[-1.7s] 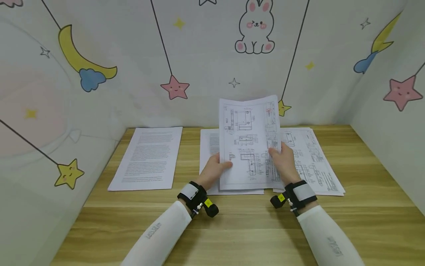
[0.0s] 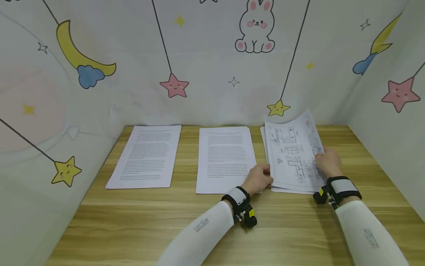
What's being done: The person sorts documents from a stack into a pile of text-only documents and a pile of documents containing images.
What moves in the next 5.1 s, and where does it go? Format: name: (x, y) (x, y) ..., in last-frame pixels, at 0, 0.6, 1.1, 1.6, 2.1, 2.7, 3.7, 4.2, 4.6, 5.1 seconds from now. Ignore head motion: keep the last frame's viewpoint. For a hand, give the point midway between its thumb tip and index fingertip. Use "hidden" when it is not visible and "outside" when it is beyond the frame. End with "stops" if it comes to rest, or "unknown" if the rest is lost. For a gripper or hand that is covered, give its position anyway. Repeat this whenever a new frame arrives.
left hand: (269, 173) (267, 181) (262, 166) (232, 148) (202, 138) (176, 142) (143, 157) (133, 162) (134, 165) (142, 166)
right hand: (312, 151) (311, 156) (308, 153) (288, 147) (264, 141) (239, 142) (197, 162) (177, 173) (162, 186) (163, 184)

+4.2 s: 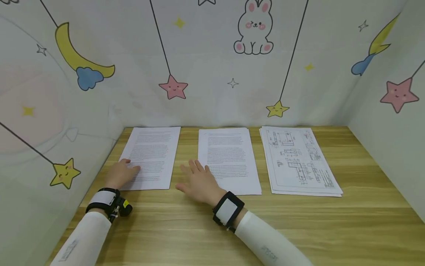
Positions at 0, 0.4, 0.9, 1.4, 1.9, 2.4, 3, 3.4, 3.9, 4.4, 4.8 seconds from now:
text-only sheet: (146, 157) (147, 157) (152, 157) (154, 156) (154, 156) (156, 156) (157, 154) (162, 149) (180, 145) (204, 145) (220, 147)
left hand: (132, 164) (134, 167) (141, 167) (137, 163) (133, 157) (131, 157) (141, 160) (145, 154) (164, 151) (188, 152) (201, 153)
right hand: (176, 174) (162, 188) (162, 186) (164, 188) (164, 190) unknown

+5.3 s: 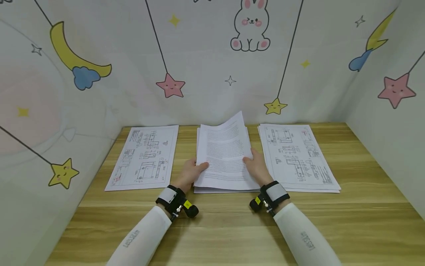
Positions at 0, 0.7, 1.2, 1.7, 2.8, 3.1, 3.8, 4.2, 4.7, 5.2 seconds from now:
left hand: (203, 161) (201, 164) (198, 164) (195, 166) (159, 157) (148, 157) (132, 163) (135, 165) (138, 167) (140, 167)
right hand: (242, 151) (241, 154) (242, 154) (241, 161) (223, 154) (217, 155) (201, 161) (195, 166) (189, 169) (179, 179)

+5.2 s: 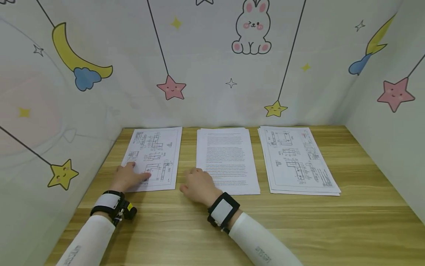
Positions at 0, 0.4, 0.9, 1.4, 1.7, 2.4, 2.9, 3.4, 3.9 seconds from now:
right hand: (179, 181) (166, 192) (164, 191) (165, 191) (163, 186) (163, 175) (171, 169) (169, 170) (175, 169)

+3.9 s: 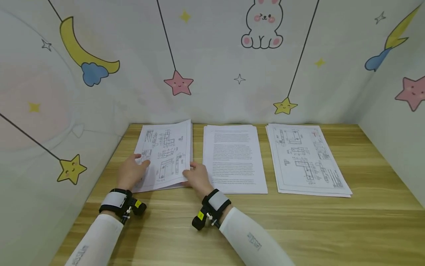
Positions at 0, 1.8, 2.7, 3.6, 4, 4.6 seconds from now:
pair of technical drawing sheets: (163, 154) (165, 155) (167, 140) (204, 134) (223, 130) (234, 132)
left hand: (142, 158) (139, 158) (140, 146) (158, 137) (162, 129) (196, 131)
right hand: (181, 166) (183, 171) (205, 142) (224, 137) (242, 136) (251, 138)

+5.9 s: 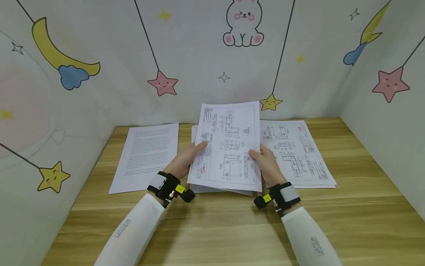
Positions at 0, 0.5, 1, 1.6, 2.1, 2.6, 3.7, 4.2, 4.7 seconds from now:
pair of technical drawing sheets: (227, 146) (221, 150) (231, 147) (258, 154) (284, 150) (290, 151) (294, 154) stops
left hand: (204, 140) (205, 142) (213, 138) (229, 152) (248, 161) (260, 168) (217, 151) (178, 142) (152, 149)
right hand: (245, 146) (258, 138) (254, 139) (271, 141) (298, 139) (306, 146) (277, 135) (245, 133) (210, 146)

